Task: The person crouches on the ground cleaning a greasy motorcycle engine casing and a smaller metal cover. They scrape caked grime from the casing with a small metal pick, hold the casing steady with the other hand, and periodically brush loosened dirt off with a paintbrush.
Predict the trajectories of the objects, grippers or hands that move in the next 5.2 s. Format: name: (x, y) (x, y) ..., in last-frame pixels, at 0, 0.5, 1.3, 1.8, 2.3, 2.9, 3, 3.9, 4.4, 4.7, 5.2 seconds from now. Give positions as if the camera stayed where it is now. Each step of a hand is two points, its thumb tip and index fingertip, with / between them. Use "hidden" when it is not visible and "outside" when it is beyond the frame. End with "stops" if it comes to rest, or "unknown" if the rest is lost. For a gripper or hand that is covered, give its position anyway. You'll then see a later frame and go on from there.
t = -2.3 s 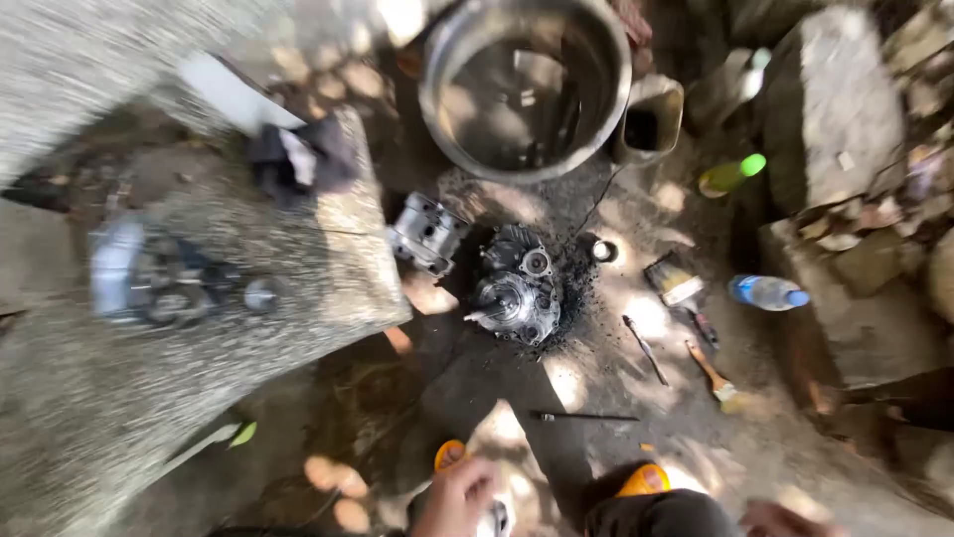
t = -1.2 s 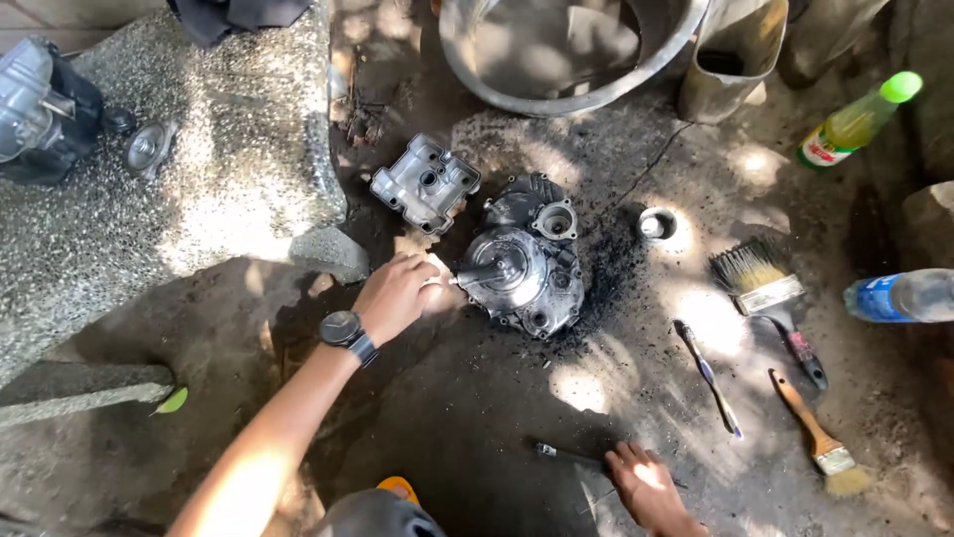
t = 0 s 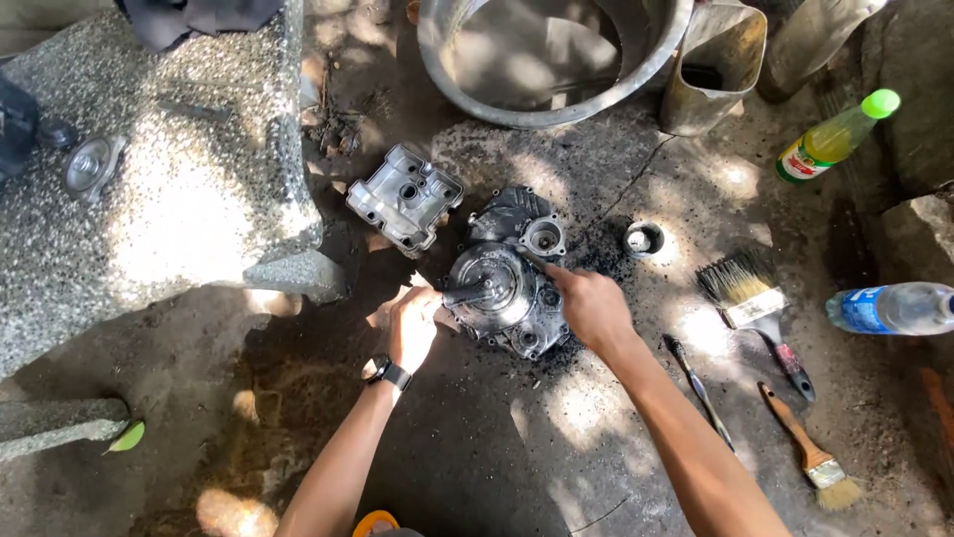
motorcycle engine casing: (508, 276) (512, 280) (504, 276) (503, 275) (503, 266) (543, 291) (543, 290) (520, 284) (499, 286) stops
long dark metal scraper: (574, 283) (591, 286) (597, 332) (595, 338) (591, 447) hidden hidden (583, 471) stops
left hand: (434, 302)/(437, 297) (430, 310)/(437, 299) (436, 308)/(445, 297) (436, 306)/(444, 298) (441, 306)/(446, 301) (436, 311)/(440, 312) (435, 310)/(438, 311) (434, 324)/(444, 319) (442, 320)/(448, 318) stops
right hand: (561, 283)/(552, 267) (582, 289)/(568, 275) (581, 326)/(574, 310) (580, 326)/(572, 314) (586, 451)/(593, 436) (366, 246)/(342, 219) (254, 173)/(237, 148) (610, 340)/(612, 326) (582, 328)/(578, 314) stops

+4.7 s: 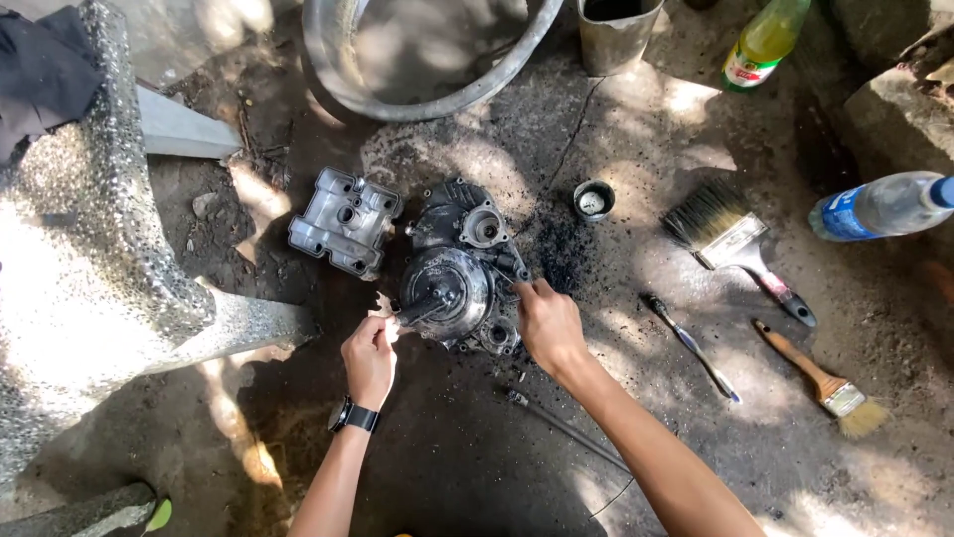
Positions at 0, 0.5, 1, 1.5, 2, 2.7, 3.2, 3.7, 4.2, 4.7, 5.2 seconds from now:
small thin metal pick: (513, 282) (517, 283) (531, 287) (528, 250) (523, 249) (527, 248) (527, 249) (535, 255) (539, 296) (527, 290) (536, 292)
right hand: (524, 297)/(517, 285) (525, 297)/(519, 285) (543, 288)/(534, 283) (547, 257)/(539, 252) (548, 247)/(537, 246) (549, 248)/(539, 249) (558, 251)/(538, 249) (555, 261)/(541, 260) (554, 306)/(544, 300) (545, 297)/(534, 290) (550, 297)/(541, 291)

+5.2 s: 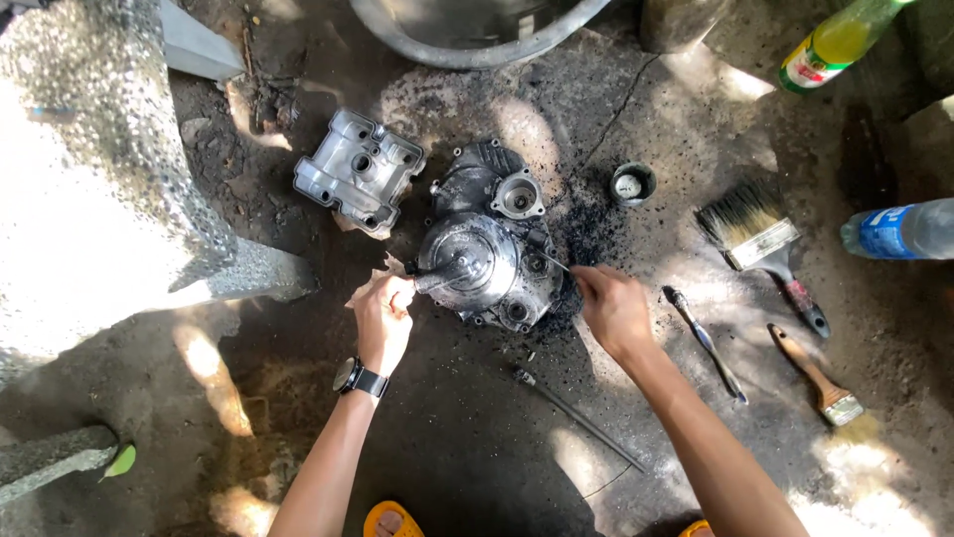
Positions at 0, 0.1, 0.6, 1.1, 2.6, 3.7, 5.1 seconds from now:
small thin metal pick: (566, 268) (563, 263) (564, 271) (559, 273) (593, 258) hidden (562, 246)
left hand: (400, 299)/(407, 292) (400, 302)/(405, 294) (400, 292)/(409, 287) (401, 291)/(410, 286) (407, 286)/(413, 278) stops
right hand: (581, 275)/(571, 268) (584, 274)/(574, 267) (572, 282)/(564, 274) (571, 281)/(560, 273) (610, 266)/(599, 254) (599, 266)/(583, 259) (589, 265)/(569, 253)

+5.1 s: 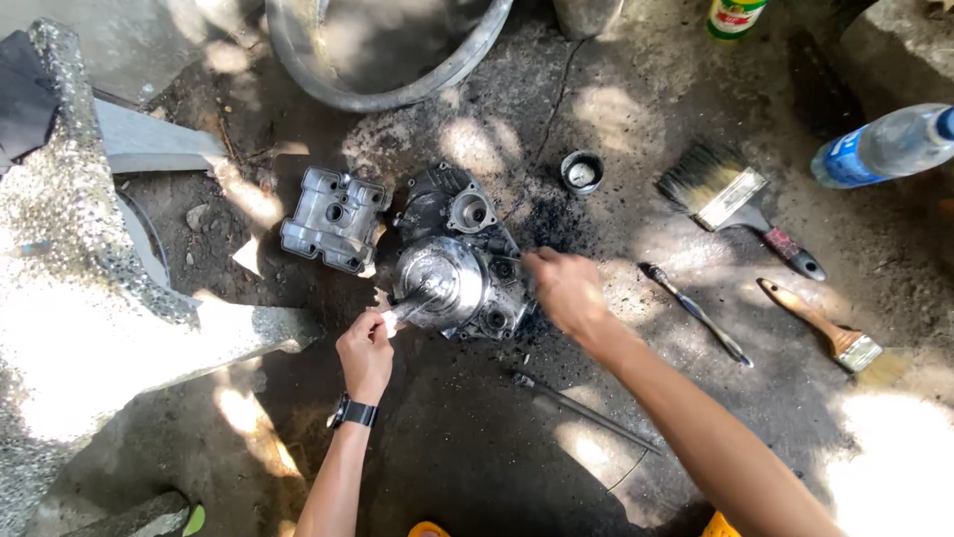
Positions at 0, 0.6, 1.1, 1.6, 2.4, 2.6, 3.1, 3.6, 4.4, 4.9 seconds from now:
small thin metal pick: (522, 260) (508, 261) (497, 259) (492, 250) (470, 246) (484, 247) (484, 248) (479, 252) (476, 250) (485, 252)
right hand: (552, 273)/(531, 264) (533, 270)/(520, 269) (520, 269)/(512, 265) (516, 258)/(494, 253) (498, 247)/(478, 242) (511, 251)/(481, 244) (513, 262)/(490, 251) (518, 266)/(491, 245) (499, 254)/(486, 253) (500, 256)/(490, 253)

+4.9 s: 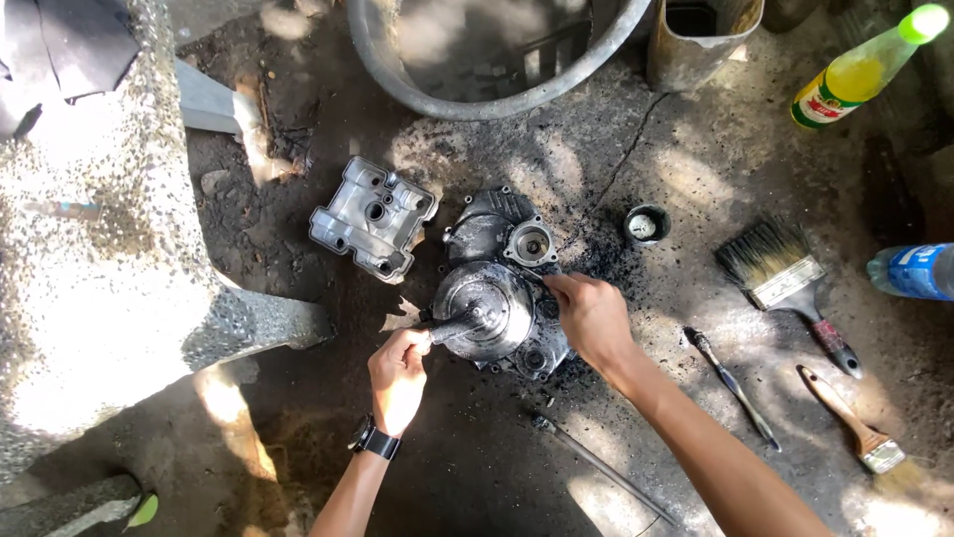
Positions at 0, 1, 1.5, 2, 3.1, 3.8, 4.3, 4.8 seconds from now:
motorcycle engine casing: (502, 286) (508, 286) (398, 331) hidden (476, 283) (471, 286) (473, 285) (480, 286)
small thin metal pick: (541, 279) (571, 276) hidden hidden (579, 326) (565, 314) (563, 314) (569, 297)
left hand: (420, 343)/(425, 338) (421, 342)/(426, 340) (395, 358)/(405, 346) (500, 297)/(509, 285) (389, 313)/(396, 304) stops
right hand: (558, 287)/(546, 281) (600, 292)/(582, 277) (680, 338)/(683, 326) (663, 367)/(665, 354) (615, 344)/(607, 331) (596, 328)/(591, 315) (596, 326)/(587, 311) (615, 311)/(586, 298)

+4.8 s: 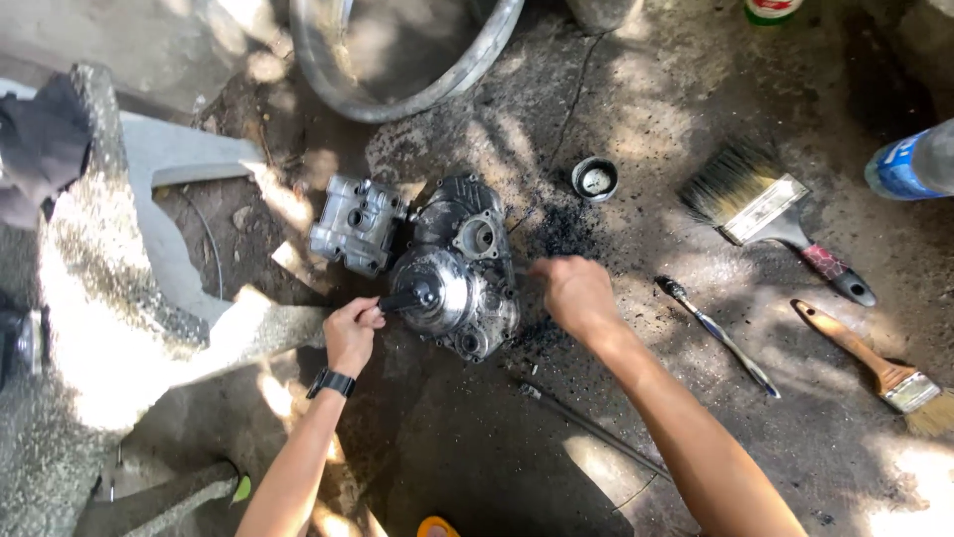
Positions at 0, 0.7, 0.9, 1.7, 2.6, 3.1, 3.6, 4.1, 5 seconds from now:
small thin metal pick: (529, 270) (504, 269) (514, 290) (653, 403) (680, 405) (676, 476) stops
small wooden-handled paintbrush: (884, 373) (884, 373) (884, 373) (884, 373) (884, 373) (892, 371) (490, 314) (500, 311) (657, 319)
left hand: (373, 311)/(377, 301) (376, 311)/(379, 301) (375, 313)/(379, 304) (383, 311)/(388, 301) (379, 314)/(383, 301) (385, 313)/(386, 304) (387, 317)/(390, 321) stops
right hand: (553, 278)/(529, 270) (532, 276)/(509, 272) (525, 283)/(510, 284) (652, 424)/(651, 411) (674, 399)/(673, 390) (851, 374)/(871, 354) (469, 319)/(473, 307) (476, 311)/(485, 306) (647, 326)/(634, 308)

